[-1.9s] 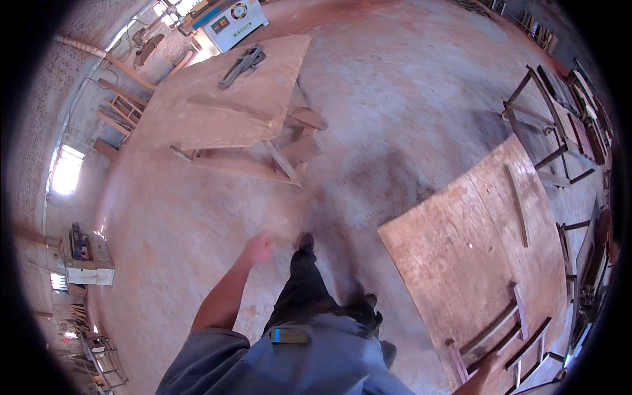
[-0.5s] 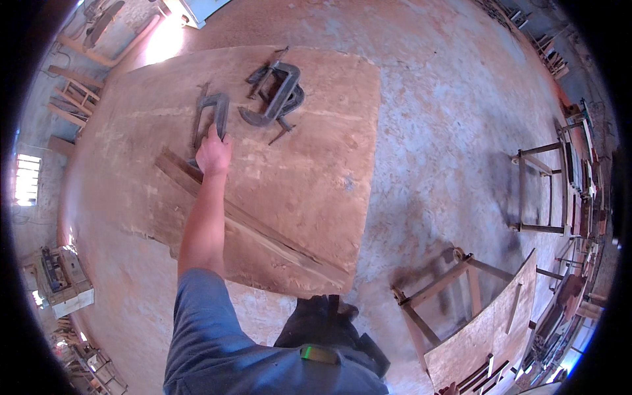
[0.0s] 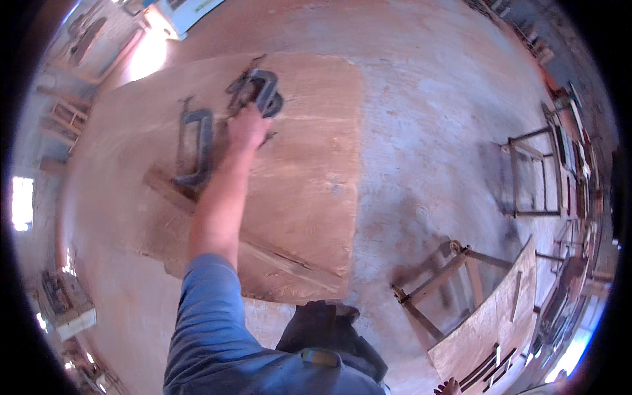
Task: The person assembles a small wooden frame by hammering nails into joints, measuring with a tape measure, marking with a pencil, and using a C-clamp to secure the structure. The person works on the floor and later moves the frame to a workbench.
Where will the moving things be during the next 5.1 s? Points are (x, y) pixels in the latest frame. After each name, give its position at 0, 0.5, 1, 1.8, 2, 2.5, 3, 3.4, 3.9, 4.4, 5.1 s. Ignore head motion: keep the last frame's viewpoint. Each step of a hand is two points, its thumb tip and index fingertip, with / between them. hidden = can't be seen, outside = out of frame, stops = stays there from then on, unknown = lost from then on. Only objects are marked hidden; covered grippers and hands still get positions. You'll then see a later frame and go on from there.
large gray C-clamp: (264, 95) (325, 122) outside outside (458, 391) stops
left hand: (269, 120)/(251, 110) (298, 139)/(295, 116) (417, 390)/(424, 389) outside outside/(448, 390) stops
right hand: (453, 375)/(455, 375) (451, 379)/(452, 378) outside/(427, 388) outside outside outside outside outside stops

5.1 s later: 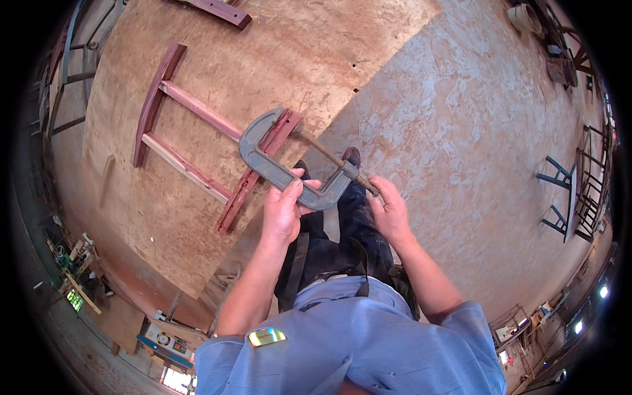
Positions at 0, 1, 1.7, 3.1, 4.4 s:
right hand: (370, 196)/(375, 176) (376, 182)/(367, 181) (365, 193)/(367, 181) (363, 197)/(369, 178) (370, 183)/(359, 192)

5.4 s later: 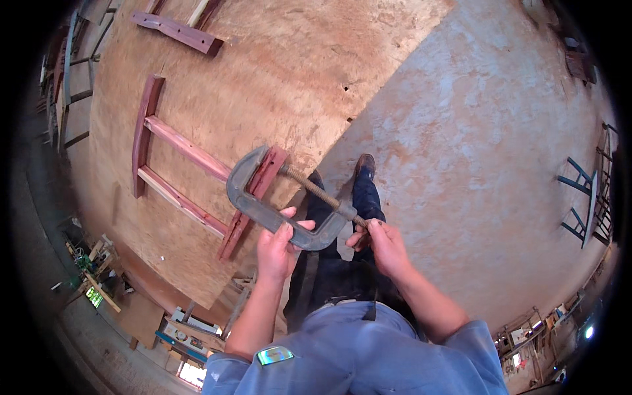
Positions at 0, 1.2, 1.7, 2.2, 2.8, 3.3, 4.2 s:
large gray C-clamp: (272, 205) (300, 183) (300, 188) (303, 190) (389, 120) (512, 89) (494, 123)
reddish wooden frame with split rail: (188, 176) (191, 172) (200, 163) (201, 160) (209, 51) hidden outside
reddish wooden frame with curved rail: (184, 20) (184, 20) (184, 20) (184, 20) (184, 20) outside outside
left hand: (285, 224)/(291, 210) (281, 214)/(282, 206) (204, 191)/(197, 197) (207, 191)/(205, 192) (191, 108)/(194, 110) (183, 26)/(169, 27) outside
right hand: (371, 220)/(356, 231) (380, 195)/(367, 210) (338, 200)/(350, 187) (332, 191)/(351, 196) (456, 129)/(460, 146) (541, 120)/(542, 141) (524, 154)/(525, 179)

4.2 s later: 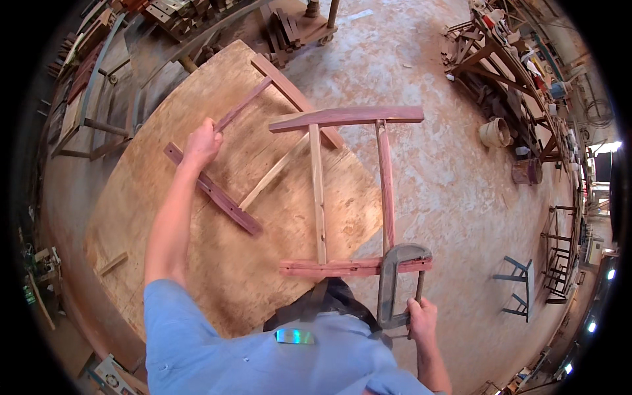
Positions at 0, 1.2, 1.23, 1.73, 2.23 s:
large gray C-clamp: (395, 284) (372, 278) (371, 278) (375, 269) (371, 268)
reddish wooden frame with split rail: (353, 192) (295, 209) (295, 211) (296, 203) (285, 207)
reddish wooden frame with curved rail: (257, 141) (256, 162) (257, 163) (271, 172) (266, 173)
left hand: (215, 134)/(210, 126) (233, 207)/(213, 195) (233, 208)/(214, 195) (238, 219)/(223, 205) (239, 225)/(226, 212)
right hand: (410, 299)/(409, 311) (406, 286)/(410, 290) (406, 286)/(411, 290) (405, 278)/(407, 286) (392, 275)/(394, 286)

